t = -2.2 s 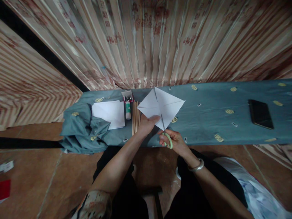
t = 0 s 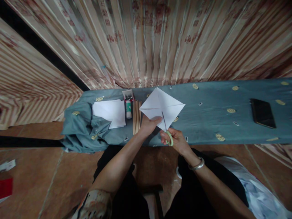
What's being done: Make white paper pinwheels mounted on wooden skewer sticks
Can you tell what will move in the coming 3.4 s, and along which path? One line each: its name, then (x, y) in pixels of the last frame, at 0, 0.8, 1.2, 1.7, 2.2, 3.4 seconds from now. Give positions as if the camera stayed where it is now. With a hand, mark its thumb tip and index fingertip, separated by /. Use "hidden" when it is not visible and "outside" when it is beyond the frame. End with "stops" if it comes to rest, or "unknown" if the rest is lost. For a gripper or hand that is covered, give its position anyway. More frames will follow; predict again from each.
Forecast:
white paper square with diagonal cuts: (162, 108) (161, 107) (159, 107) (175, 120) (171, 124) (171, 124)
green-handled scissors: (167, 131) (167, 132) (188, 136) (197, 121) stops
green and white glue stick: (129, 109) (129, 109) (129, 109) (129, 109) (129, 109) (165, 129)
left hand: (162, 118)/(159, 114) (161, 116)/(157, 110) (159, 114)/(155, 108) (171, 126)/(169, 121) (147, 115)/(145, 105) (162, 133)/(162, 124)
right hand: (159, 135)/(161, 136) (162, 137)/(162, 137) (181, 140)/(181, 135) (197, 124)/(202, 121) (195, 123)/(196, 122) (168, 127)/(165, 126)

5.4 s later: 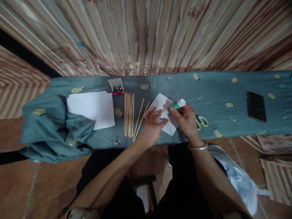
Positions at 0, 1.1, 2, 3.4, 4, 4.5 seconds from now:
green and white glue stick: (177, 106) (169, 108) (173, 110) (170, 108) (194, 106) (173, 114)
left hand: (158, 126)/(167, 121) (160, 126)/(166, 123) (160, 126)/(168, 122) (161, 126)/(167, 123) (159, 121)/(168, 111) (160, 123)/(162, 106)
right hand: (169, 108)/(171, 108) (164, 110)/(168, 109) (167, 113)/(170, 110) (164, 111)/(167, 110) (195, 105)/(193, 105) (174, 114)/(173, 112)

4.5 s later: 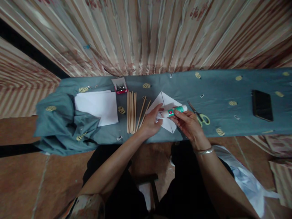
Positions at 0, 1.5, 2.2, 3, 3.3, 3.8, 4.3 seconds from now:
green and white glue stick: (174, 111) (154, 109) (122, 105) stops
left hand: (161, 120)/(163, 104) (152, 114)/(151, 107) (122, 111)/(118, 104) (166, 129)/(166, 124) (166, 123)/(166, 124) (165, 121)/(167, 117) (164, 120)/(166, 119)
right hand: (174, 111)/(174, 110) (168, 114)/(168, 110) (175, 113)/(173, 109) (178, 124)/(172, 120) (175, 123)/(171, 119) (169, 117)/(169, 117) (170, 117)/(169, 117)

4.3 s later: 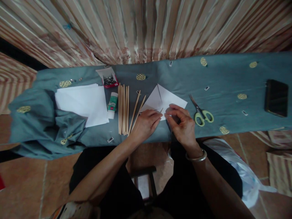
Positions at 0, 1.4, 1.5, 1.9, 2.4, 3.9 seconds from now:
left hand: (160, 119)/(163, 117) (159, 117)/(161, 115) (159, 117)/(161, 116) (161, 120)/(162, 117) (160, 121)/(160, 118) (169, 129)/(169, 122)
right hand: (167, 115)/(166, 115) (169, 117)/(159, 107) (169, 118)/(160, 107) (165, 119)/(158, 109) (177, 108)/(179, 95) (187, 109)/(185, 108)

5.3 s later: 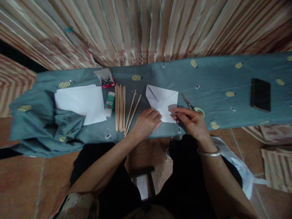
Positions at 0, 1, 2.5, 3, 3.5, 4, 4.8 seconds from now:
right hand: (176, 113)/(171, 111) (168, 113)/(167, 113) (166, 111)/(167, 113) (166, 111)/(166, 112) (165, 112)/(161, 107) (167, 117)/(159, 106) (175, 104)/(174, 91)

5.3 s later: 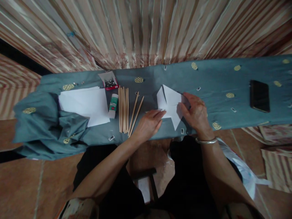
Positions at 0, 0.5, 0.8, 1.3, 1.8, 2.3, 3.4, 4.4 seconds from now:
white paper square with diagonal cuts: (169, 106) (167, 109) (166, 109) stops
left hand: (161, 121)/(167, 113) (154, 111)/(159, 106) (164, 120)/(164, 113) (165, 124)/(164, 124) (164, 124)/(163, 125) (163, 125)/(164, 124) (164, 128)/(168, 126) (163, 131)/(166, 132)
right hand: (180, 104)/(181, 94) (184, 109)/(185, 102) (178, 115)/(180, 108) (179, 115)/(180, 108) (176, 120)/(174, 117) (171, 117)/(172, 116) (170, 117)/(169, 117) (172, 128)/(170, 123)

